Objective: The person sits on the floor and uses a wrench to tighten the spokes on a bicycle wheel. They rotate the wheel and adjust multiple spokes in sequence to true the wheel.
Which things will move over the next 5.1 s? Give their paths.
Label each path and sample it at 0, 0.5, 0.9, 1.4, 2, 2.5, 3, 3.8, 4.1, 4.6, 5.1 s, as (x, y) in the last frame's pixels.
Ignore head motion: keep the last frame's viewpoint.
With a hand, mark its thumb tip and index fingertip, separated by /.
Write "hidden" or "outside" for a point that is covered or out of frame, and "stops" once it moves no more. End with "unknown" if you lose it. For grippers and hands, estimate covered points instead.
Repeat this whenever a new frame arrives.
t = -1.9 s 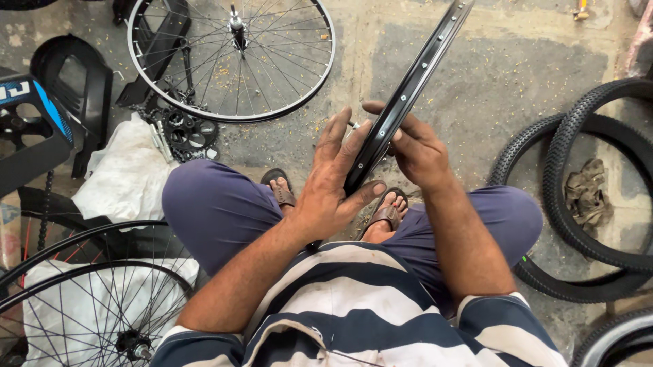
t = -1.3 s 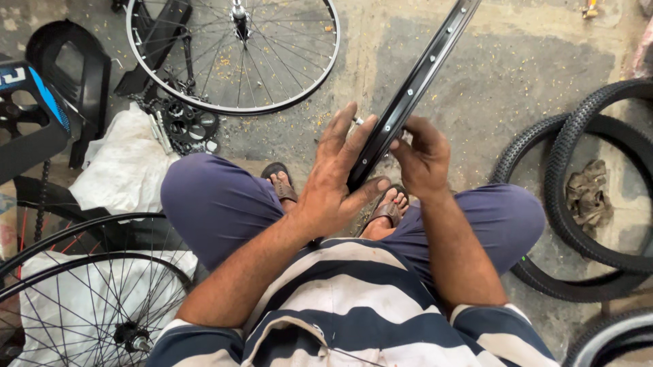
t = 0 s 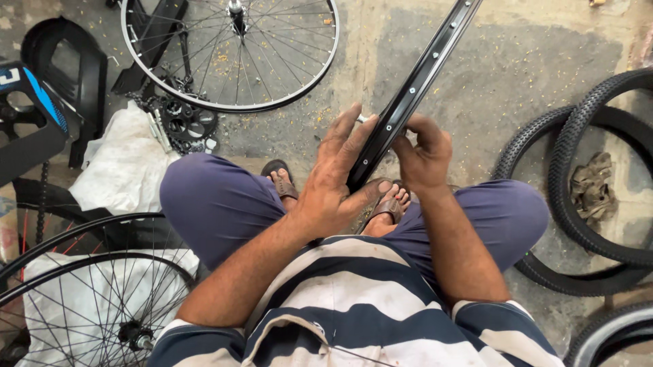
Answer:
black-rimmed bicycle wheel: (396, 112) (384, 125) (382, 143) (377, 136) (412, 106) (406, 115) (398, 110) (399, 115) (400, 118) (375, 121) (384, 121)
small round metal spoke wrench: hidden (396, 153) hidden hidden hidden hidden hidden hidden hidden (408, 130) hidden
left hand: (387, 189)/(369, 118) (350, 196)/(355, 129) (382, 197)/(356, 123) (375, 193)/(358, 129) (382, 192)/(374, 122) (379, 192)/(371, 123) (385, 190)/(368, 117) (386, 195)/(348, 112) (390, 196)/(351, 113) (350, 206)/(345, 146) (386, 180)/(372, 95)
right hand: (392, 136)/(398, 123) (383, 159)/(393, 141) (389, 154)/(384, 126) (391, 154)/(391, 138) (369, 156)/(363, 128) (380, 155)/(362, 135) (381, 136)/(386, 121) (382, 141)/(388, 129) (392, 152)/(387, 125) (420, 136)/(419, 126) (386, 133)/(383, 123)

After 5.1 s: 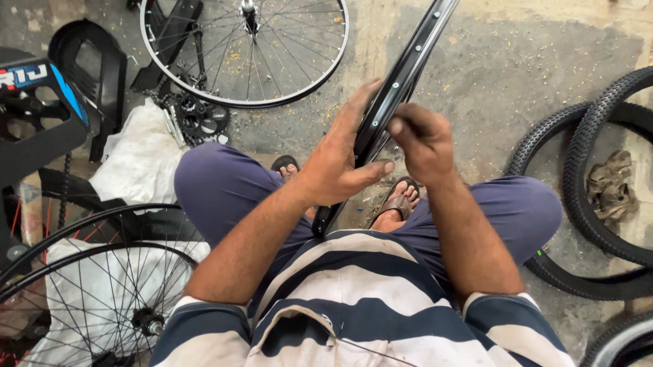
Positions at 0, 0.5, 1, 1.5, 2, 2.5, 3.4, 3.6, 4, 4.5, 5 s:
black-rimmed bicycle wheel: (388, 110) (377, 132) (386, 141) (400, 112) (405, 112) (407, 112) (408, 114) (410, 114) (405, 120) (385, 112) (385, 106)
left hand: (388, 167)/(374, 82) (367, 126)/(387, 108) (379, 109)/(404, 107) (381, 121)/(406, 111) (379, 123)/(402, 112) (385, 115)/(405, 120) (390, 122)/(408, 107) (381, 121)/(404, 117) (391, 107)/(414, 111) (355, 184)/(357, 116) (369, 179)/(345, 100)
right hand: (390, 124)/(387, 114) (379, 129)/(389, 105) (392, 126)/(404, 112) (392, 136)/(395, 97) (391, 129)/(413, 117) (390, 121)/(408, 110) (385, 115)/(415, 128) (393, 131)/(414, 124) (397, 139)/(413, 131) (391, 146)/(403, 129) (371, 131)/(379, 109)

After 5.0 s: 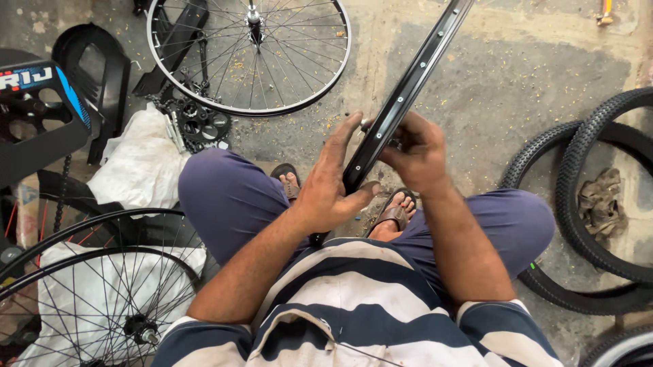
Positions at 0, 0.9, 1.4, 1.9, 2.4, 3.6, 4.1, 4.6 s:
black-rimmed bicycle wheel: (390, 120) (396, 120) (409, 126) (404, 117) (405, 122) (404, 129) (395, 125) (395, 124)
left hand: (373, 190)/(352, 114) (383, 185)/(364, 117) (393, 193)/(385, 126) (397, 188)/(381, 118) (397, 196)/(358, 116) (379, 192)/(377, 114) (394, 192)/(379, 114) (393, 186)/(379, 112)
right hand: (375, 144)/(384, 123) (374, 141)/(388, 120) (366, 146)/(365, 123) (387, 130)/(409, 131) (399, 151)/(391, 126) (409, 141)/(402, 114) (392, 141)/(411, 130) (375, 131)/(391, 113)

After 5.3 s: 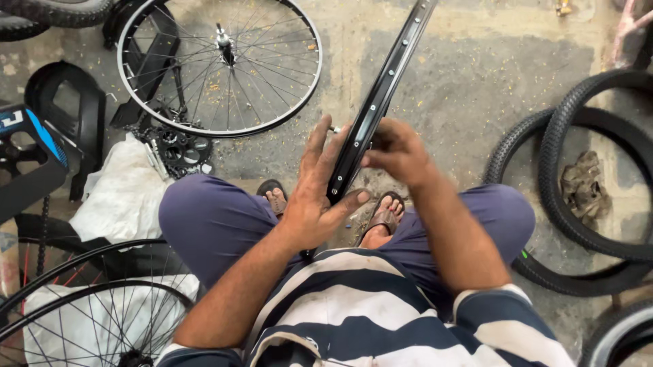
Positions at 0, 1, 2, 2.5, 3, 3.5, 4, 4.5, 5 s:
black-rimmed bicycle wheel: (367, 127) (371, 132) (365, 129) (368, 130) (373, 127) (375, 140) (385, 138) (393, 123) (425, 99)
small round metal spoke wrench: hidden hidden hidden hidden (388, 147) (405, 108) hidden hidden hidden
left hand: (368, 198)/(344, 130) (371, 199)/(352, 134) (372, 191)/(345, 126) (370, 198)/(346, 132) (374, 198)/(352, 130) (378, 181)/(365, 110) (402, 114)/(392, 76) (363, 106)/(358, 121) (365, 88)/(367, 84)
right hand: (358, 152)/(353, 128) (361, 153)/(359, 131) (358, 137)/(373, 136) (369, 160)/(358, 121) (361, 146)/(371, 124) (418, 108)/(413, 98) (405, 121)/(405, 124) (400, 113)/(397, 124) (445, 94)/(443, 95)

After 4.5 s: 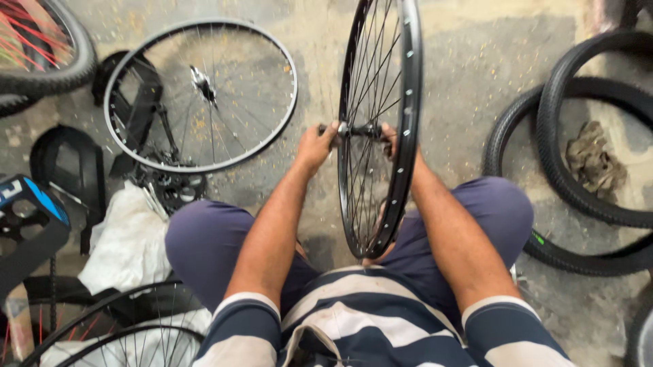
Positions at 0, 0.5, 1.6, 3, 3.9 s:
black-rimmed bicycle wheel: (372, 131) (389, 106) (364, 129) (348, 126) (435, 120)
left hand: (338, 119)/(338, 134) (326, 105)/(329, 101) (324, 119)/(322, 128) (372, 168)/(332, 105) (366, 212)/(336, 154)
right hand: (378, 120)/(377, 131) (409, 96)/(409, 97) (376, 118)/(378, 132) (360, 117)/(351, 143) (397, 126)/(385, 133)

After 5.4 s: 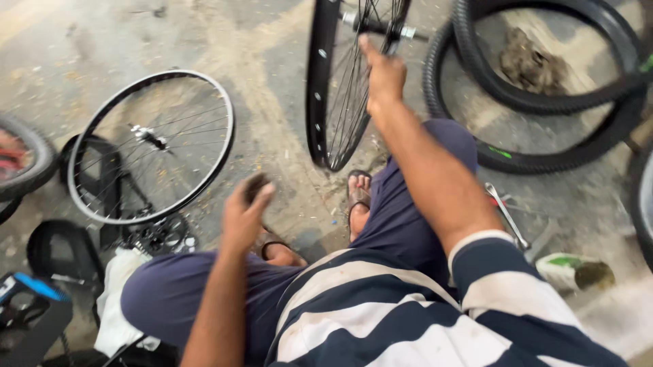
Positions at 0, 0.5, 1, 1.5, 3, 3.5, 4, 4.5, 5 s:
black-rimmed bicycle wheel: (362, 46) (427, 64) (476, 77) (459, 93) stops
silver-and-black-rimmed bicycle wheel: (153, 146) (153, 146) (153, 146) (129, 148) (326, 82) (328, 79) outside (504, 87) (465, 90)
small round metal spoke wrench: hidden hidden hidden hidden (288, 141) (297, 130) outside hidden hidden
left hand: (269, 188)/(262, 174) (89, 246)/(90, 245) (157, 207)/(170, 217) (119, 191)/(91, 197) (287, 220)/(247, 173) (309, 222)/(262, 185) (167, 252)/(142, 240) outside outside

